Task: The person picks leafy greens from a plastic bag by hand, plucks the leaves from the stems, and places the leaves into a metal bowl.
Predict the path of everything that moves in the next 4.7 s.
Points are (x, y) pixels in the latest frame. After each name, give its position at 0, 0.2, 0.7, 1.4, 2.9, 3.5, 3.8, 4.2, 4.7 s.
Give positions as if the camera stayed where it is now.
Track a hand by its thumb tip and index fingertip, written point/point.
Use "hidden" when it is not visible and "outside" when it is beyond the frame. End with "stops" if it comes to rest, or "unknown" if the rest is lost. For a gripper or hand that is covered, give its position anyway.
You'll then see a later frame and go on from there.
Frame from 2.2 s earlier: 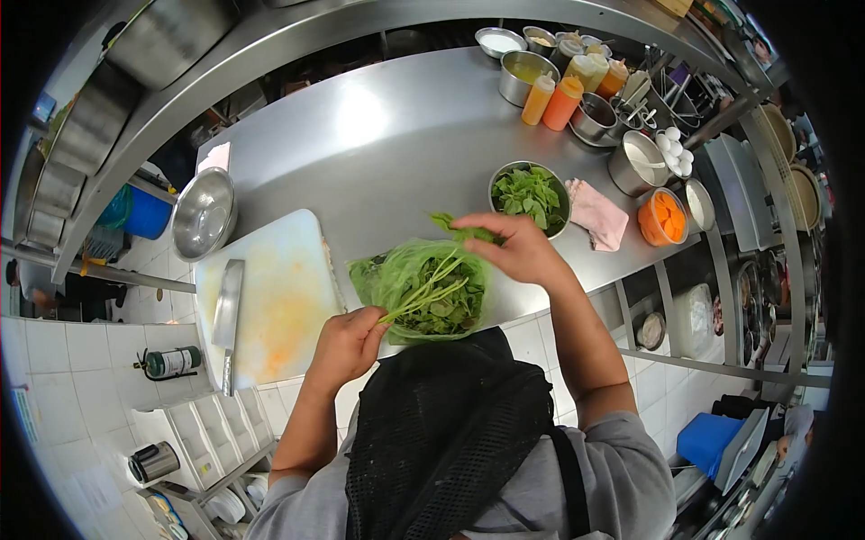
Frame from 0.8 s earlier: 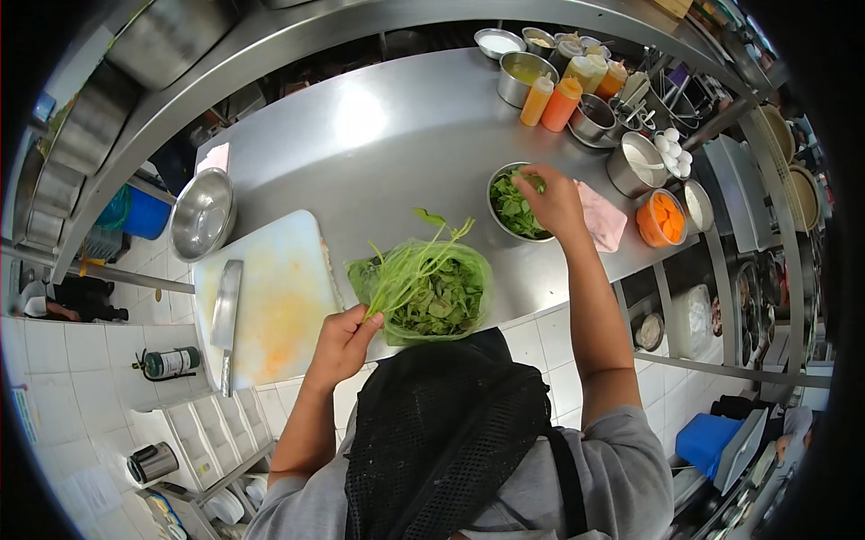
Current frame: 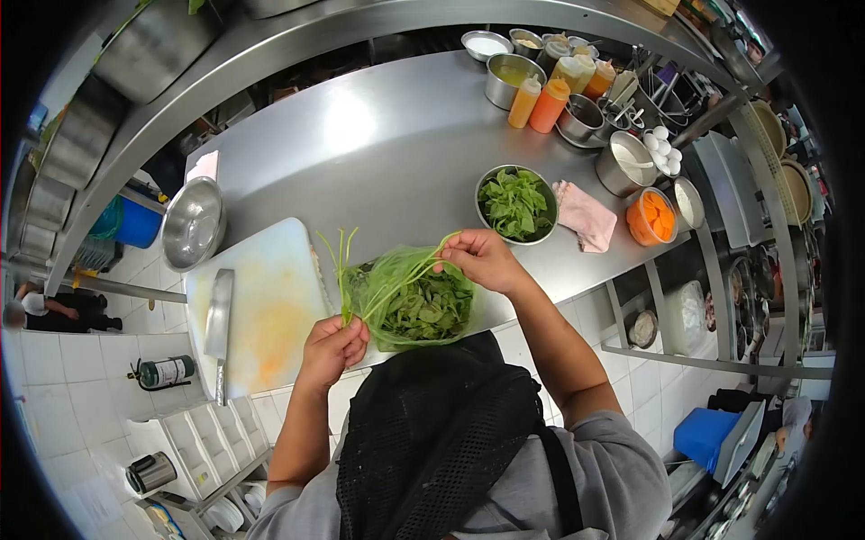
bunch of long green stems: (370, 290) (390, 291) (370, 292) (393, 288) (211, 326) (195, 322) (215, 327) (215, 327) hidden
left hand: (356, 315)/(364, 335) (378, 319)/(383, 338) (382, 323)/(391, 333) (432, 310)/(441, 314) (186, 353)/(186, 341) (174, 336)/(183, 332) (162, 341)/(156, 351) (153, 344)/(160, 343) (168, 307)/(181, 318)
right hand: (444, 250)/(440, 253) (458, 247)/(453, 252) (524, 192)/(520, 189) (533, 151)/(530, 150) (173, 358)/(168, 349) (192, 324)/(191, 323) (233, 293)/(234, 292) (245, 277)/(251, 290) (428, 237)/(426, 247)

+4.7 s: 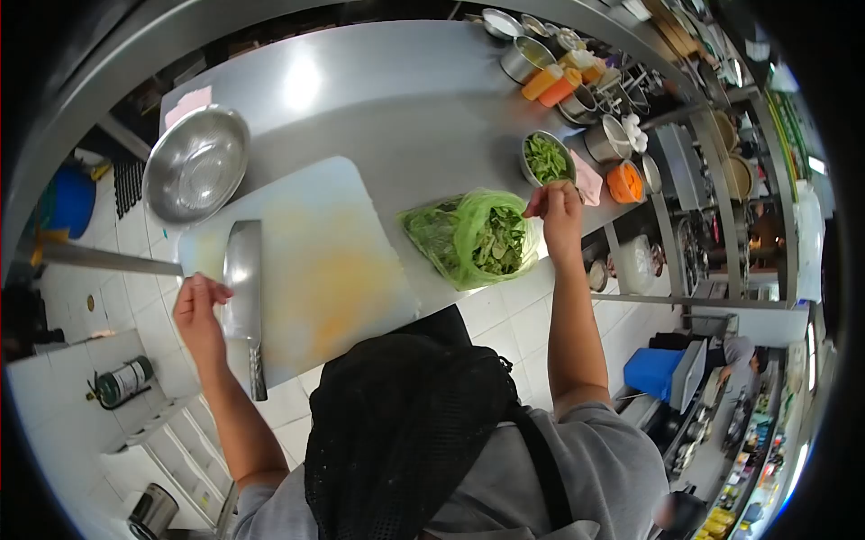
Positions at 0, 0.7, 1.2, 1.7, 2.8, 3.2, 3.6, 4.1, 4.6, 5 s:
green plastic bag of leafy greens: (473, 239) (484, 235) (497, 232) (494, 236) (512, 243) stops
branching leafy green sprig: hidden hidden hidden hidden (526, 232) (510, 236) (517, 244) (516, 249) (514, 237) (517, 240)
left hand: (195, 273)/(214, 287) (501, 244)/(497, 226) (493, 248)/(491, 225) (488, 260)/(486, 232) (527, 225)/(518, 218) (504, 220)/(498, 219) (508, 229)/(504, 229) (507, 228)/(504, 228) (498, 227)/(495, 224) (500, 228)/(499, 214)
right hand: (550, 180)/(544, 188) (522, 243)/(518, 227) (550, 213)/(549, 209) (542, 224)/(544, 223) (526, 207)/(531, 214) (539, 215)/(538, 215) (528, 223)/(524, 219) (526, 239)/(518, 225) (531, 211)/(526, 213) (535, 226)/(531, 211)

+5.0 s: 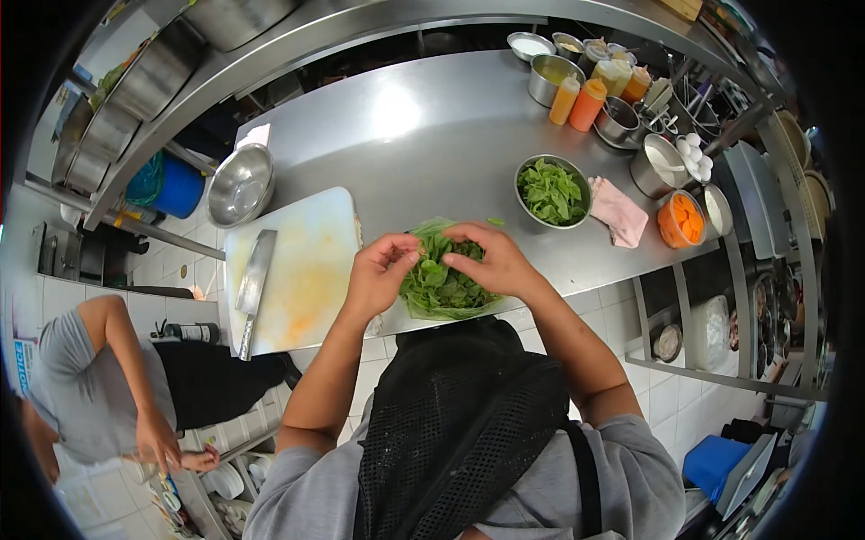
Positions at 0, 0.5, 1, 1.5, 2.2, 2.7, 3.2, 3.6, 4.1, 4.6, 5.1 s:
branching leafy green sprig: (431, 266) (441, 271) (427, 262) (438, 274) (430, 272) (425, 271) (423, 269) (406, 250) (409, 255) (414, 258) (405, 248)
left hand: (414, 252)/(416, 238) (433, 258)/(434, 245) (394, 242)/(391, 228) (417, 243)/(416, 242) (429, 241)/(425, 237) (410, 234)/(406, 233) (408, 237)/(404, 238) (368, 236)/(364, 231) (383, 235)/(382, 231) (400, 247)/(399, 243) (368, 231)/(367, 227)
right hand: (452, 252)/(451, 235) (456, 246)/(456, 240) (531, 179)/(543, 161) (449, 257)/(447, 245) (450, 226)/(448, 221) (436, 248)/(435, 241) (442, 236)/(441, 237) (537, 175)/(537, 168) (424, 257)/(414, 245) (438, 231)/(438, 227) (441, 229)/(435, 225)

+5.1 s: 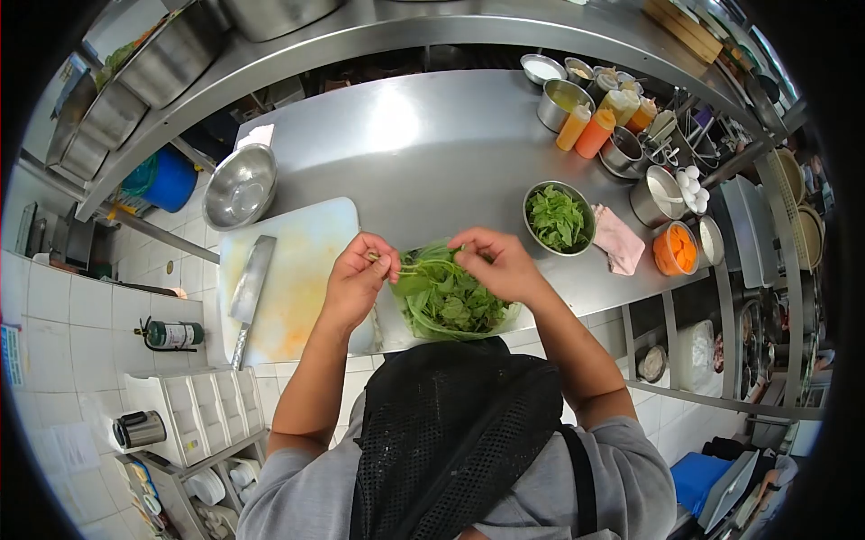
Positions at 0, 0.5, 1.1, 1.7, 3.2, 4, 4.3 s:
branching leafy green sprig: (424, 271) (429, 272) (409, 272) (455, 263) (419, 258) (433, 260) (436, 256)
left hand: (388, 251)/(386, 247) (396, 258)/(393, 257) (361, 261)/(362, 258) (410, 277)/(410, 260) (401, 283)/(409, 294) (416, 279)/(422, 291) (417, 284)/(423, 296)
right hand: (461, 255)/(454, 250) (464, 252)/(461, 249) (593, 182)/(589, 181) (468, 270)/(461, 266) (531, 221)/(533, 218) (456, 267)/(455, 260) (485, 247)/(482, 245)

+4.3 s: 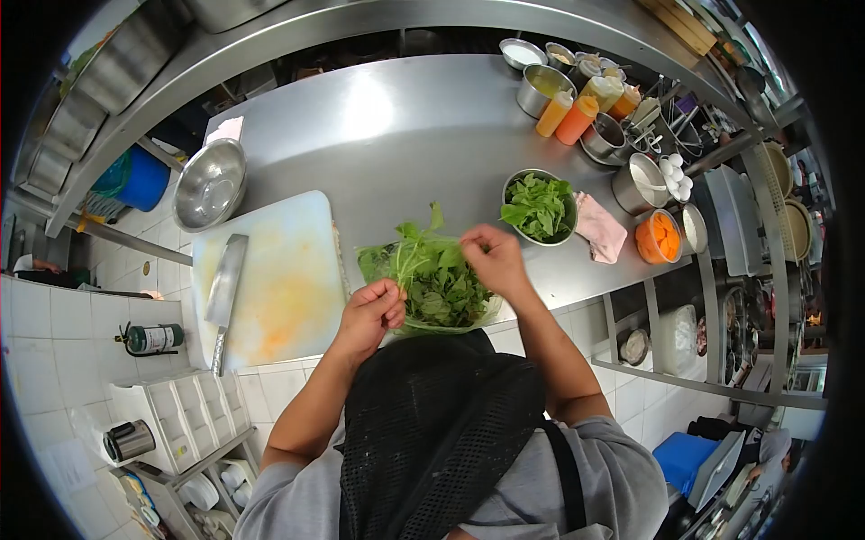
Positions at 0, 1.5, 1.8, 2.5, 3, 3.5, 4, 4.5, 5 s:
branching leafy green sprig: (414, 252) (411, 256) (422, 271) (422, 278) (429, 280) (409, 271) (410, 271) (424, 287) (433, 284)
left hand: (395, 283)/(401, 295) (388, 280)/(395, 295) (397, 283)/(405, 298) (401, 289)/(407, 302) (408, 291)/(413, 307) (383, 283)/(394, 298) (386, 282)/(395, 296) (397, 298)/(402, 312) (424, 300)/(428, 312)
right hand: (464, 241)/(462, 239) (538, 197)/(544, 191) (461, 255)/(449, 234) (451, 261)/(448, 256) (482, 211)/(483, 208) (444, 250)/(425, 255) (437, 267)/(435, 260) (481, 249)/(483, 246) (582, 191)/(584, 187)

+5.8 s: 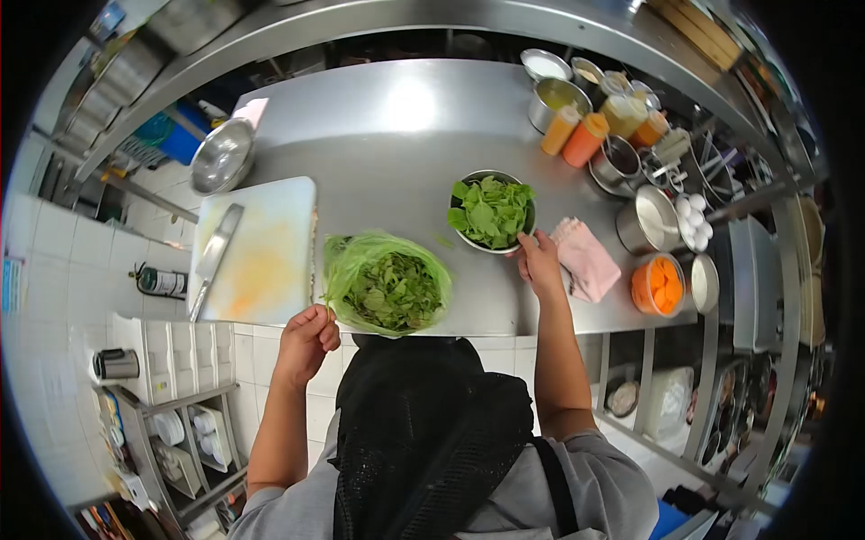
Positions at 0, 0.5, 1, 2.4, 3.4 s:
small metal bowl of green leaves: (492, 212) (386, 102) stops
branching leafy green sprig: (328, 297) (282, 336) (268, 342) (60, 361) hidden
left hand: (323, 307)/(328, 318) (283, 352)/(292, 358) (269, 358)/(278, 362) (60, 353)/(64, 345) (262, 363)/(273, 355)
right hand: (520, 229)/(519, 227) (429, 156)/(432, 157) (449, 250)/(450, 249) (232, 361)/(234, 353) (269, 411)/(281, 401)

